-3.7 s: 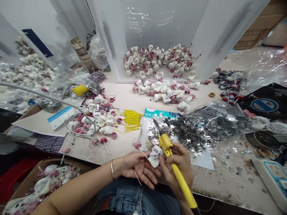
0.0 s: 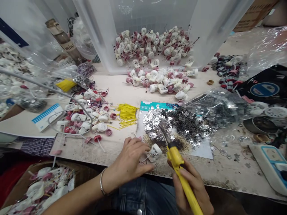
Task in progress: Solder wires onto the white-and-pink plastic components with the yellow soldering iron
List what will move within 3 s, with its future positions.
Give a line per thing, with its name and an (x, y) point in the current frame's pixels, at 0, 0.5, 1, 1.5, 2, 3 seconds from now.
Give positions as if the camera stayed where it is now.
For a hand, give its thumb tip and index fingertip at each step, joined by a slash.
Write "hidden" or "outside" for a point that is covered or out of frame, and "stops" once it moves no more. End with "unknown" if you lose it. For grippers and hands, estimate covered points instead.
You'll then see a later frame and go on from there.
yellow soldering iron: (179, 168) (172, 165) (182, 170) (182, 178) (182, 179) (174, 150)
white-and-pink plastic component: (154, 153) (157, 157) (157, 157) (158, 158) (159, 159) (152, 160)
left hand: (152, 165)/(151, 154) (153, 149)/(152, 150) (153, 146)/(153, 149) (156, 142)/(154, 146) (156, 142)/(154, 148) (147, 151)/(146, 156)
right hand: (172, 174)/(175, 171) (164, 163)/(166, 171) (176, 171)/(180, 170) (185, 189)/(183, 179) (186, 189)/(185, 178) (168, 149)/(167, 147)

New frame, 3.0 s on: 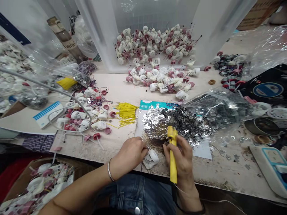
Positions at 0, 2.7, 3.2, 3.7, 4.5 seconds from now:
yellow soldering iron: (173, 149) (186, 182) (184, 182) (194, 177) (172, 159)
white-and-pink plastic component: (151, 159) (149, 160) (150, 161) (150, 161) (155, 152)
left hand: (145, 150)/(144, 155) (160, 141)/(158, 146) (159, 141)/(158, 145) (156, 142)/(155, 146) (143, 161)/(148, 161)
right hand: (167, 149)/(166, 147) (189, 194)/(190, 185) (189, 194)/(186, 183) (185, 182)/(183, 183) (160, 152)/(163, 158)

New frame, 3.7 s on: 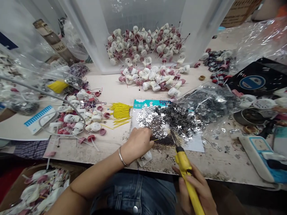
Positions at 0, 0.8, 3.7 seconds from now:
yellow soldering iron: (186, 170) (165, 155) (163, 167)
white-and-pink plastic component: (144, 158) (149, 149) (145, 151)
left hand: (150, 140)/(149, 144) (136, 159)/(142, 158) (139, 156)/(141, 160)
right hand: (178, 176)/(176, 177) (154, 149)/(156, 154) (156, 168)/(154, 169)

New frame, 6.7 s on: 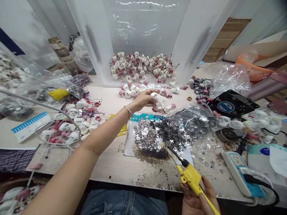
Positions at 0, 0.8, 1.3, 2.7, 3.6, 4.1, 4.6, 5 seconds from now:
yellow soldering iron: (194, 180) (183, 176) (182, 174) (154, 176) hidden hidden (169, 189) (155, 171)
white-and-pink plastic component: (159, 100) (138, 163) (138, 163) (137, 169) (143, 162) stops
left hand: (153, 100)/(159, 93) (146, 135)/(148, 139) (152, 123)/(158, 120) (133, 168)/(134, 173) (136, 165)/(138, 167) (137, 165)/(139, 169) (139, 167)/(139, 167) (136, 166)/(139, 167)
right hand: (200, 194)/(204, 179) (180, 183)/(208, 179) (177, 180)/(192, 176) (141, 174)/(148, 182) unknown

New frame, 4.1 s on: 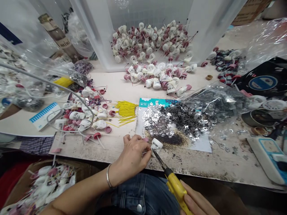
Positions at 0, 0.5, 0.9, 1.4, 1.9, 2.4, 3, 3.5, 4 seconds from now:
yellow soldering iron: hidden (186, 175) (168, 157) (167, 160) (166, 159) (175, 166) (177, 175) (171, 175) (172, 168)
white-and-pink plastic component: (156, 146) (156, 147) (155, 147) (151, 153) (145, 153) (146, 152) (149, 153) stops
left hand: (149, 150)/(151, 154) (151, 152)/(151, 152) (148, 151)/(151, 153) (148, 144)/(148, 146) (143, 140)/(144, 139) (145, 138)/(146, 138) (144, 141)/(145, 143) stops

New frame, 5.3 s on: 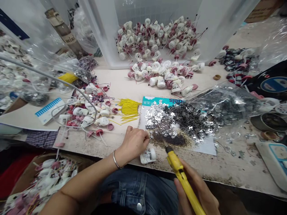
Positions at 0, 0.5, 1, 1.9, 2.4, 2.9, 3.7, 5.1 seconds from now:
yellow soldering iron: (181, 175) (189, 170) (194, 167) (203, 162) (187, 155) (182, 152) (192, 168) (194, 182)
left hand: (147, 138)/(147, 143) (152, 139)/(152, 134) (189, 142)/(188, 143) (161, 139)/(159, 142) (168, 138)/(162, 142) (166, 139)/(163, 141) (132, 115)/(132, 118) (163, 137)/(159, 142)
right hand: (176, 178)/(178, 171) (178, 164)/(179, 172) unknown

